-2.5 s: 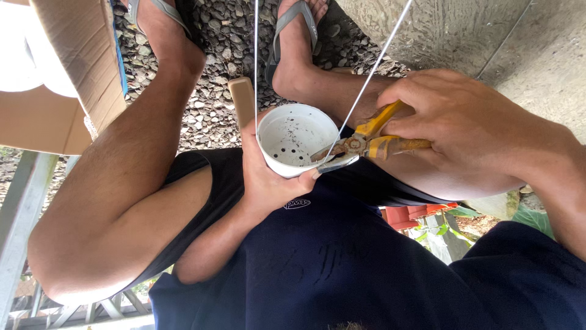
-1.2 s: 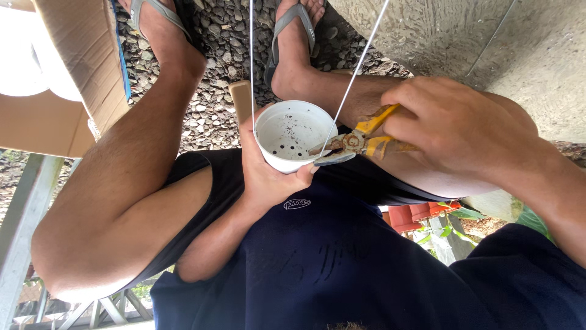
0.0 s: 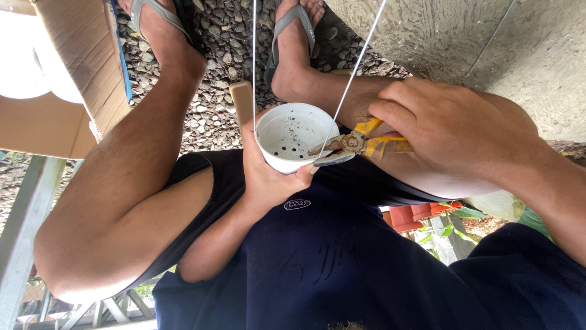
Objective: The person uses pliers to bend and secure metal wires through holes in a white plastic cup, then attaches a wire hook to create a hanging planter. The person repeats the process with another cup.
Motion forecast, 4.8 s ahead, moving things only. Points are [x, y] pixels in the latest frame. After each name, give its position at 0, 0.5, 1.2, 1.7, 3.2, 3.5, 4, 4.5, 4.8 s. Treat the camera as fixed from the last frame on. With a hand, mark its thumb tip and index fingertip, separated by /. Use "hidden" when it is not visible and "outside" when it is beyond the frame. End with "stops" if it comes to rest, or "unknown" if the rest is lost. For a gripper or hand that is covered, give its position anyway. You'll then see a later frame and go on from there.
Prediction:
white plastic cup with drainage holes: [296, 138] [298, 137] [299, 138] [301, 138] [304, 125] [304, 129] [305, 131] [291, 131] [293, 133]
yellow-handled pliers: [363, 142] [364, 142] [365, 141] [366, 141] [373, 122] [374, 125] [558, 41] [581, 13] outside
three-strand metal wire hanger: [353, 75] [354, 74] [348, 73] [346, 72] [336, 63] [339, 65] [311, 59] [285, 42] [293, 41]
left hand: [316, 164]/[273, 113] [317, 164]/[275, 112] [318, 161]/[279, 114] [319, 161]/[280, 114] [322, 143]/[286, 98] [322, 144]/[284, 100] [296, 130]/[293, 90] [282, 125]/[286, 93] [282, 128]/[280, 87]
right hand: [386, 150]/[377, 110] [388, 142]/[377, 111] [378, 150]/[378, 109] [381, 151]/[383, 109] [402, 127]/[385, 95] [396, 131]/[383, 99] [532, 51]/[540, 37] unknown

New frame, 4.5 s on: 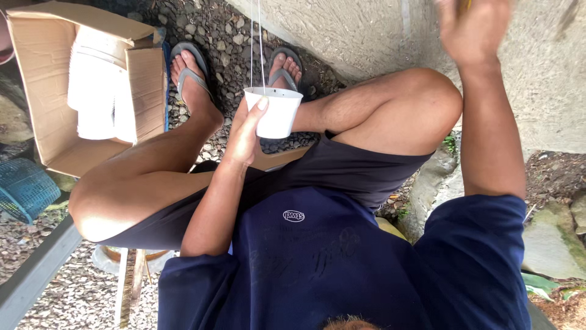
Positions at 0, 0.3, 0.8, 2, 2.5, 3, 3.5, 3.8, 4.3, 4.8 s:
yellow-handled pliers: [464, 9] outside outside outside outside outside outside outside outside [476, 5]
three-strand metal wire hanger: [261, 44] [265, 42] [266, 35] [293, 32] [288, 34] [294, 36] [286, 41] [290, 50] [296, 46] [298, 43]
left hand: [263, 100]/[269, 88] [262, 100]/[263, 82] [260, 98]/[264, 78] [252, 99]/[290, 87] [245, 102]/[291, 91] [259, 104]/[276, 89] [289, 111]/[269, 90] [288, 111]/[266, 89] stops

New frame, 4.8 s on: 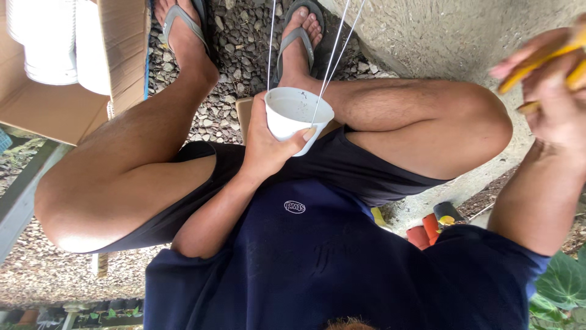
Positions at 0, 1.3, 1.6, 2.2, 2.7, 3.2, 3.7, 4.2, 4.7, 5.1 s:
white plastic cup with drainage holes: [298, 119] [306, 144] [320, 218] [308, 250] [312, 238] [316, 233] [319, 220] [317, 245] [316, 287] [314, 276]
yellow-handled pliers: [551, 66] [379, 153] [420, 206] [430, 224] [422, 214] [427, 218] [423, 205] [431, 231] [439, 242] [435, 224]
three-strand metal wire hanger: [334, 53] [400, 57] [535, 148] outside outside outside outside outside hidden hidden
left hand: [310, 132]/[281, 95] [323, 180]/[282, 115] [338, 245]/[306, 188] [335, 256]/[238, 236] [335, 252]/[271, 218] [332, 262]/[287, 196] [336, 239]/[272, 196] [336, 257]/[276, 228] [343, 276]/[267, 302] [340, 268]/[268, 280]
right hand: [550, 72]/[526, 62] [420, 161]/[402, 151] [472, 238]/[444, 219] [519, 276]/[464, 258] [467, 246]/[462, 230] [453, 229]/[487, 236] [454, 199]/[470, 195] [454, 222]/[476, 226] [499, 252]/[492, 231] [488, 233]/[479, 214]

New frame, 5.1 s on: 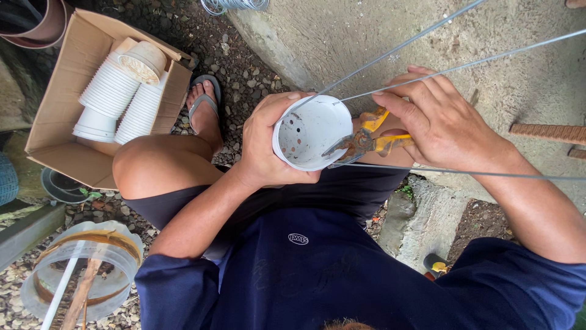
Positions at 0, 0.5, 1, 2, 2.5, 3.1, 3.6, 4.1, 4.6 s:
white plastic cup with drainage holes: [312, 133] [312, 129] [312, 126] [312, 129] [309, 128] [304, 122] [305, 120] [308, 124] [309, 125]
three-strand metal wire hanger: [458, 68] [454, 52] [456, 50] [458, 71] [455, 56] [451, 35] [439, 34] [451, 48] [449, 47]
left hand: [325, 155]/[296, 99] [326, 163]/[291, 96] [326, 150]/[294, 95] [327, 152]/[292, 97] [324, 151]/[288, 98] [324, 146]/[278, 92] [324, 143]/[281, 90] [325, 146]/[286, 95] [327, 147]/[290, 95]
right hand: [396, 133]/[377, 96] [397, 132]/[384, 92] [394, 127]/[386, 89] [406, 129]/[392, 90] [392, 124]/[388, 88] [391, 128]/[391, 86] [393, 115]/[390, 84] [389, 125]/[385, 86] [392, 118]/[387, 84]

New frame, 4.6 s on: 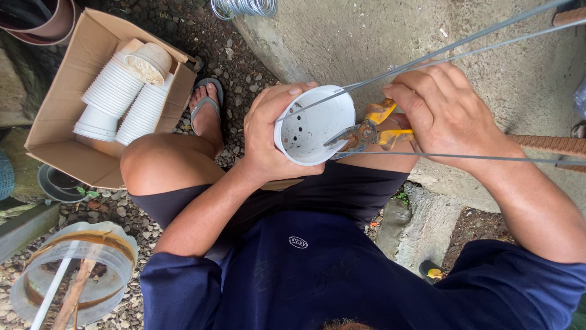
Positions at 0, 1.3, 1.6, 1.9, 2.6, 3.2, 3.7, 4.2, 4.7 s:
white plastic cup with drainage holes: [314, 125] [314, 119] [315, 120] [313, 113] [310, 108] [302, 100] [296, 97] [274, 77] [283, 99]
yellow-handled pliers: [375, 130] [374, 126] [375, 128] [376, 124] [381, 123] [391, 125] [439, 120] [409, 71] [472, 133]
three-strand metal wire hanger: [449, 53] [445, 45] [448, 45] [429, 39] [415, 35] [400, 17] [346, 21] outside outside
left hand: [329, 147]/[297, 94] [328, 143]/[296, 87] [328, 144]/[295, 87] [326, 140]/[289, 80] [320, 138]/[284, 74] [311, 133]/[276, 66] [314, 132]/[265, 58] [306, 99]/[243, 55] [307, 119]/[263, 79]
right hand: [392, 120]/[389, 88] [395, 108]/[390, 85] [392, 112]/[391, 86] [389, 109]/[389, 83] [388, 101]/[389, 81] [381, 105]/[398, 89] [388, 99]/[398, 81] [380, 64]/[400, 60] [282, 117]/[289, 72]

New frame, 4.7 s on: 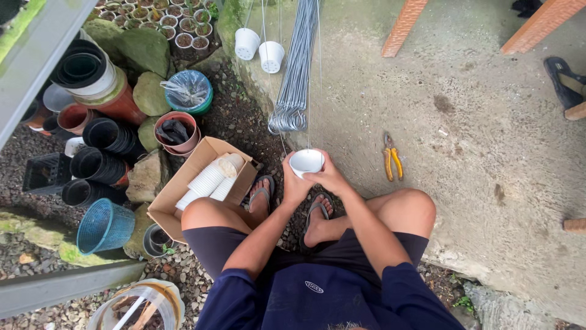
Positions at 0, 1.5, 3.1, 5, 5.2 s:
white plastic cup with drainage holes: [307, 163] [289, 189] [346, 209] [326, 192] [333, 189]
three-strand metal wire hanger: [309, 92] [278, 92] [346, 121] [373, 131] [372, 140]
left hand: [320, 173]/[293, 150] [278, 16]/[283, 26] [345, 66]/[348, 85] [364, 140]/[370, 153] [364, 150]/[369, 161]
right hand: [306, 176]/[313, 150] [340, 117]/[334, 109] unknown

